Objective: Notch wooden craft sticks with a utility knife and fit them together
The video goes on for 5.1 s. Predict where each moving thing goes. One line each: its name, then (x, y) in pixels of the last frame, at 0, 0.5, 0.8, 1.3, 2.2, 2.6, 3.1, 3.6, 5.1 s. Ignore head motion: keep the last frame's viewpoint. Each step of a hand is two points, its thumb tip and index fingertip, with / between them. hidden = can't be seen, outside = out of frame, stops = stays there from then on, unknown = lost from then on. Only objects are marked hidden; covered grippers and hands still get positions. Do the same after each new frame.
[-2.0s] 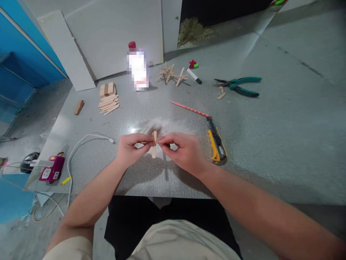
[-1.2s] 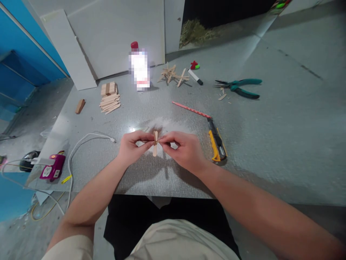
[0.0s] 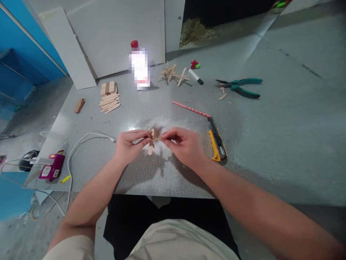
interlocked wooden craft stick cross: (152, 140) (151, 140) (151, 140) (147, 136) (149, 139) (149, 140) (152, 137) (151, 143) (154, 153)
left hand: (152, 139)/(153, 136) (152, 139)/(153, 135) (154, 141)/(154, 139) (147, 137)/(148, 131) (151, 141)/(149, 133) (151, 139)/(149, 135) (151, 147)/(151, 135) (151, 155)/(150, 141) (155, 164)/(154, 144)
right hand: (161, 139)/(161, 141) (161, 139)/(157, 139) (161, 139)/(156, 141) (171, 133)/(165, 134) (168, 141)/(160, 144) (165, 141)/(160, 144) (166, 139)/(166, 141) (165, 145)/(164, 147) (163, 157)/(160, 160)

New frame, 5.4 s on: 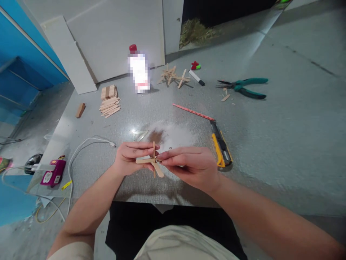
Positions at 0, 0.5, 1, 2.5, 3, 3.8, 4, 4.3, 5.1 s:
interlocked wooden craft stick cross: (154, 160) (155, 158) (156, 155) (160, 163) (156, 149) (153, 150) (153, 151) (151, 152) (153, 148)
left hand: (155, 174)/(153, 151) (151, 159)/(149, 135) (150, 158)/(150, 153) (157, 169)/(157, 170) (155, 156)/(149, 157) (157, 163)/(158, 145) (159, 161)/(155, 150) (159, 157)/(154, 151) (152, 152)/(153, 141)
right hand: (164, 165)/(161, 169) (165, 162)/(159, 166) (162, 160)/(158, 149) (160, 171)/(164, 165) (157, 163)/(156, 145) (163, 151)/(158, 152) (162, 152)/(157, 155) (161, 153)/(157, 156) (163, 149)/(160, 150)

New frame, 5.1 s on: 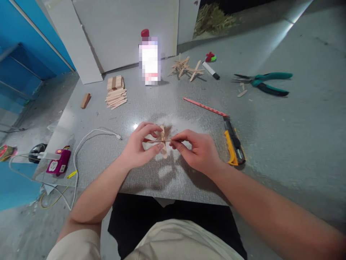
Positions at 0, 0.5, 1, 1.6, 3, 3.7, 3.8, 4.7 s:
left hand: (162, 146)/(164, 134) (161, 141)/(165, 142) (163, 145)/(168, 145) (163, 144)/(166, 144) (164, 146)/(167, 148) stops
right hand: (173, 143)/(170, 143) (171, 145)/(167, 140) (168, 145)/(167, 141) (167, 146)/(167, 141) (170, 146)/(167, 142) stops

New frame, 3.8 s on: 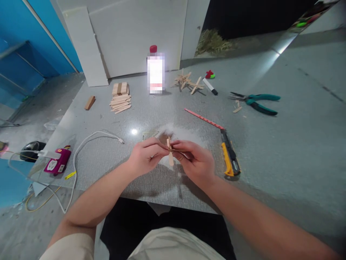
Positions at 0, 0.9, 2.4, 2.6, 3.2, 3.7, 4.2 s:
left hand: (168, 153)/(168, 156) (166, 152)/(168, 154) (169, 152)/(173, 153) (169, 154)/(172, 153) (169, 152)/(170, 148) (166, 152)/(168, 145) (167, 152)/(168, 144)

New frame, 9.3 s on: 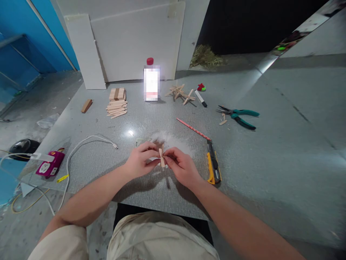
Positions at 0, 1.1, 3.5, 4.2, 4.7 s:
interlocked wooden craft stick cross: (162, 157) (162, 156) (158, 152) (166, 120) (171, 102)
left hand: (162, 161)/(160, 157) (162, 160)/(164, 156) (159, 152)/(159, 145) (147, 138)/(146, 133) (132, 132)/(130, 127)

